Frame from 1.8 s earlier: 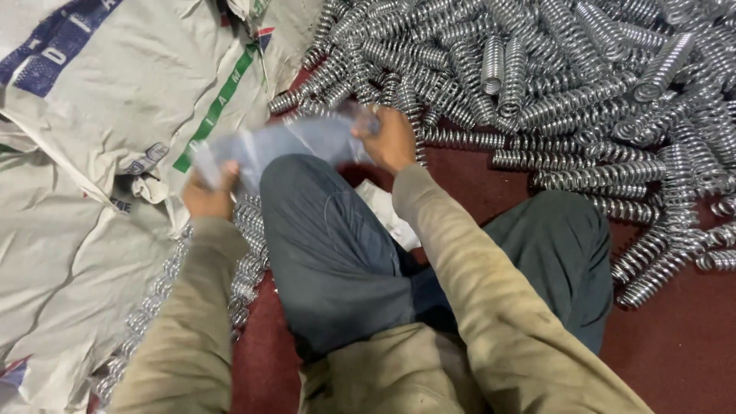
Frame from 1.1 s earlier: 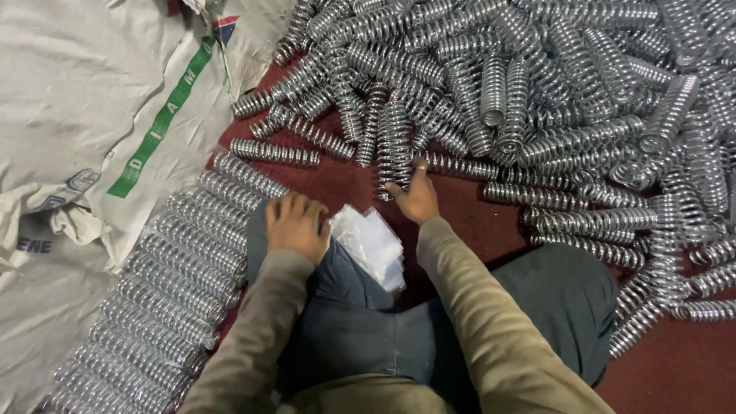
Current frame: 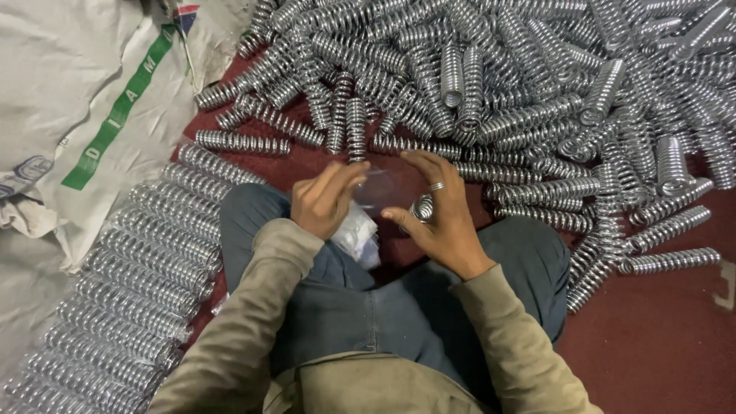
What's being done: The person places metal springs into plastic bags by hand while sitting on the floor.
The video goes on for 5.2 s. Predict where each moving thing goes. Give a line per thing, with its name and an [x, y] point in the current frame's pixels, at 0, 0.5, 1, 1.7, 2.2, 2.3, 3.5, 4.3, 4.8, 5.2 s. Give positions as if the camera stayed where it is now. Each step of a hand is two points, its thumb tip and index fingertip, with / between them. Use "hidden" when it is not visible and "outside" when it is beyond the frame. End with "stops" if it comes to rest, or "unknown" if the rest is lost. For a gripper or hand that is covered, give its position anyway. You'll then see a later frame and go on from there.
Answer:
chrome coil spring: [422, 209] [422, 209] [422, 209] [425, 221] [384, 189] [382, 192] [194, 194] [190, 189] stops
chrome coil spring: [357, 132] [357, 132] [357, 132] [357, 132] [357, 132] [357, 132] [357, 132] [396, 190] [400, 195] [400, 195]
clear plastic bag: [374, 187] [419, 323] [401, 285] [424, 232] [391, 194] [391, 199] [195, 194] [190, 189] stops
clear plastic bag: hidden hidden hidden hidden [404, 318] [404, 318] [404, 318] [404, 318] [401, 299] [426, 317]
left hand: [363, 178]/[366, 167] [414, 278]/[421, 276] [391, 233]/[402, 240] [409, 249]/[397, 217] [411, 256]/[384, 210] [407, 238]/[390, 199] [253, 215]/[247, 197] [299, 214]/[301, 211] [389, 249]/[372, 228] [424, 264]/[428, 256]
right hand: [382, 211]/[403, 155] [432, 269]/[434, 273] [424, 257]/[421, 257] [432, 238]/[434, 215] [409, 220]/[402, 209] [408, 212]/[402, 206] [366, 223]/[372, 207] [395, 193]/[406, 173] [393, 244]/[400, 233] [418, 243]/[423, 242]

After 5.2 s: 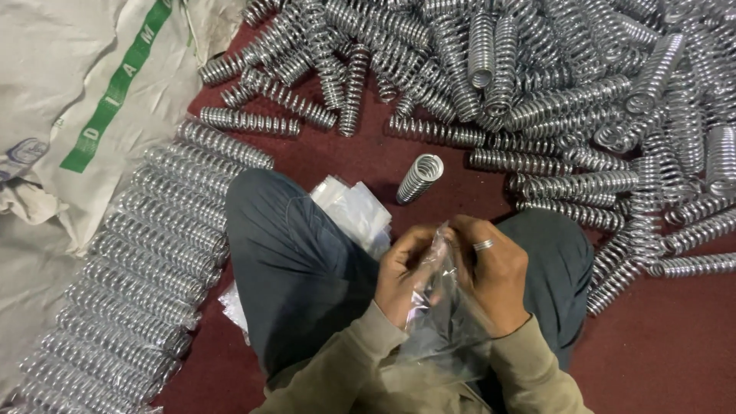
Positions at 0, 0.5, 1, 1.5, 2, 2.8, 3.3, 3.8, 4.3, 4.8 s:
chrome coil spring: [420, 178] [420, 178] [430, 173] [401, 163] [414, 201] [218, 135] [223, 133] stops
chrome coil spring: [250, 122] [250, 122] [250, 122] [250, 122] [250, 122] [250, 122] [252, 104] [412, 152] [436, 172] [434, 185]
clear plastic bag: [443, 305] [423, 237] [421, 167] [403, 162] [416, 203] [218, 135] [223, 133] stops
left hand: [444, 250]/[448, 241] [413, 176]/[415, 181] [405, 194]/[394, 160] [419, 229]/[395, 187] [442, 229]/[463, 190] [250, 154]/[252, 144] [308, 131]/[282, 104] [361, 155]/[342, 154] [330, 151]/[328, 144] [351, 173]/[333, 171]
right hand: [440, 228]/[445, 227] [445, 178]/[446, 176] [438, 186]/[442, 172] [417, 210]/[410, 198] [433, 200]/[433, 162] [435, 217]/[437, 195] [413, 218]/[413, 201] [409, 172]/[416, 142] [401, 182]/[427, 138] [438, 184]/[460, 150]

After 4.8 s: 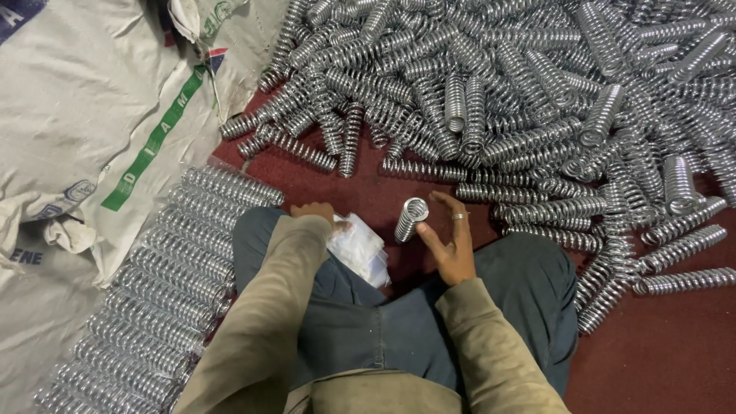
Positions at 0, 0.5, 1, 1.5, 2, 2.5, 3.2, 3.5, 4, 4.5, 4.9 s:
chrome coil spring: [411, 219] [411, 219] [411, 219] [411, 219] [411, 219] [411, 219] [408, 234] [397, 213] [402, 240] [391, 255] [188, 212]
clear plastic bag: hidden hidden [353, 184] [409, 294] [391, 328] [373, 297] [405, 253] [398, 208] [404, 242] [392, 256] [189, 212]
left hand: [344, 220]/[327, 219] [325, 226]/[327, 224] [343, 180]/[340, 177] [384, 290]/[402, 324] [413, 297]/[427, 286] [375, 248]/[385, 269] [397, 248]/[393, 227] [409, 242]/[393, 228] [434, 250]/[434, 228] [394, 275]/[402, 253] [204, 249]/[228, 228]
right hand: [416, 224]/[434, 195] [419, 228]/[432, 202] [419, 218]/[430, 188] [465, 241]/[457, 249] [426, 283]/[440, 291] [413, 268]/[410, 269] [418, 245]/[421, 235] [406, 274]/[409, 232] [403, 257]/[408, 260] [408, 268]/[407, 228] [441, 247]/[440, 223]

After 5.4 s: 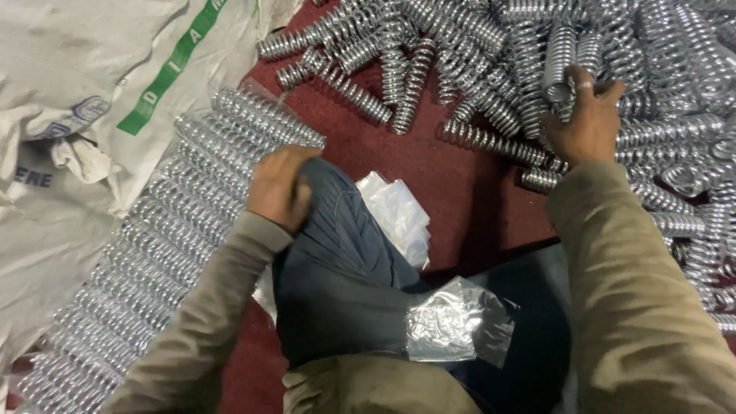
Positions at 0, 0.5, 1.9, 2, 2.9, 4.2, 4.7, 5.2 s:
chrome coil spring: [560, 67] [507, 200] [490, 219] [490, 219] [482, 214] [481, 288] [207, 186] [211, 189]
chrome coil spring: hidden hidden [508, 157] [508, 157] [508, 157] [508, 157] [508, 157] [493, 148]
clear plastic bag: [458, 323] [438, 277] [464, 322] [468, 330] [519, 201] [482, 289] [207, 187] [211, 189]
left hand: [296, 189]/[319, 153] [423, 246]/[426, 247] [457, 276]/[459, 289] [457, 291]/[473, 317] [449, 204]/[448, 202] [512, 330]/[504, 276] [246, 185]/[164, 176] [361, 176]/[351, 175]
right hand: [546, 119]/[569, 72] [526, 179]/[525, 172] [506, 282]/[509, 283] [490, 292]/[491, 299] [476, 222]/[493, 207] [503, 292]/[490, 265] [451, 253]/[437, 222] [486, 158]/[487, 156]

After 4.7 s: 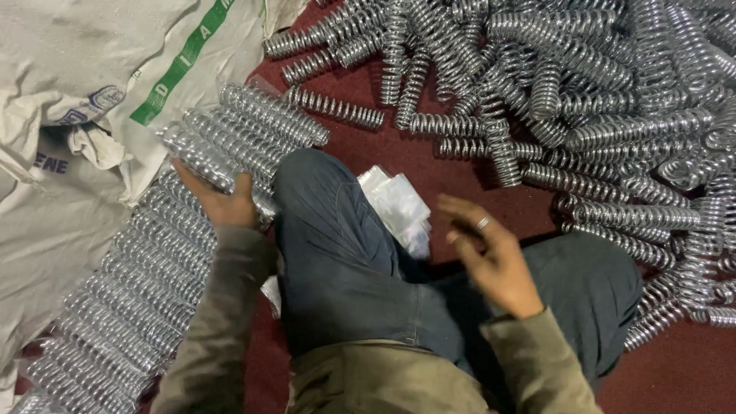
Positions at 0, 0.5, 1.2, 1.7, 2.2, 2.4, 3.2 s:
chrome coil spring: [501, 147] [492, 138] [497, 194] [505, 209] [505, 209] [482, 206] [475, 213]
clear plastic bag: hidden hidden [411, 152] [485, 316] [485, 263] [482, 218] [474, 203]
left hand: [251, 174]/[172, 163] [362, 166]/[353, 166] [391, 140]/[406, 120] [510, 268]/[513, 252] [491, 200]/[491, 208] [458, 200]/[451, 197] [477, 254]/[456, 211]
right hand: [449, 234]/[436, 204] [485, 148]/[487, 148] [471, 195]/[514, 161] [519, 258]/[521, 250] [529, 209]/[524, 213] [489, 206]/[486, 212] [465, 263]/[477, 211]

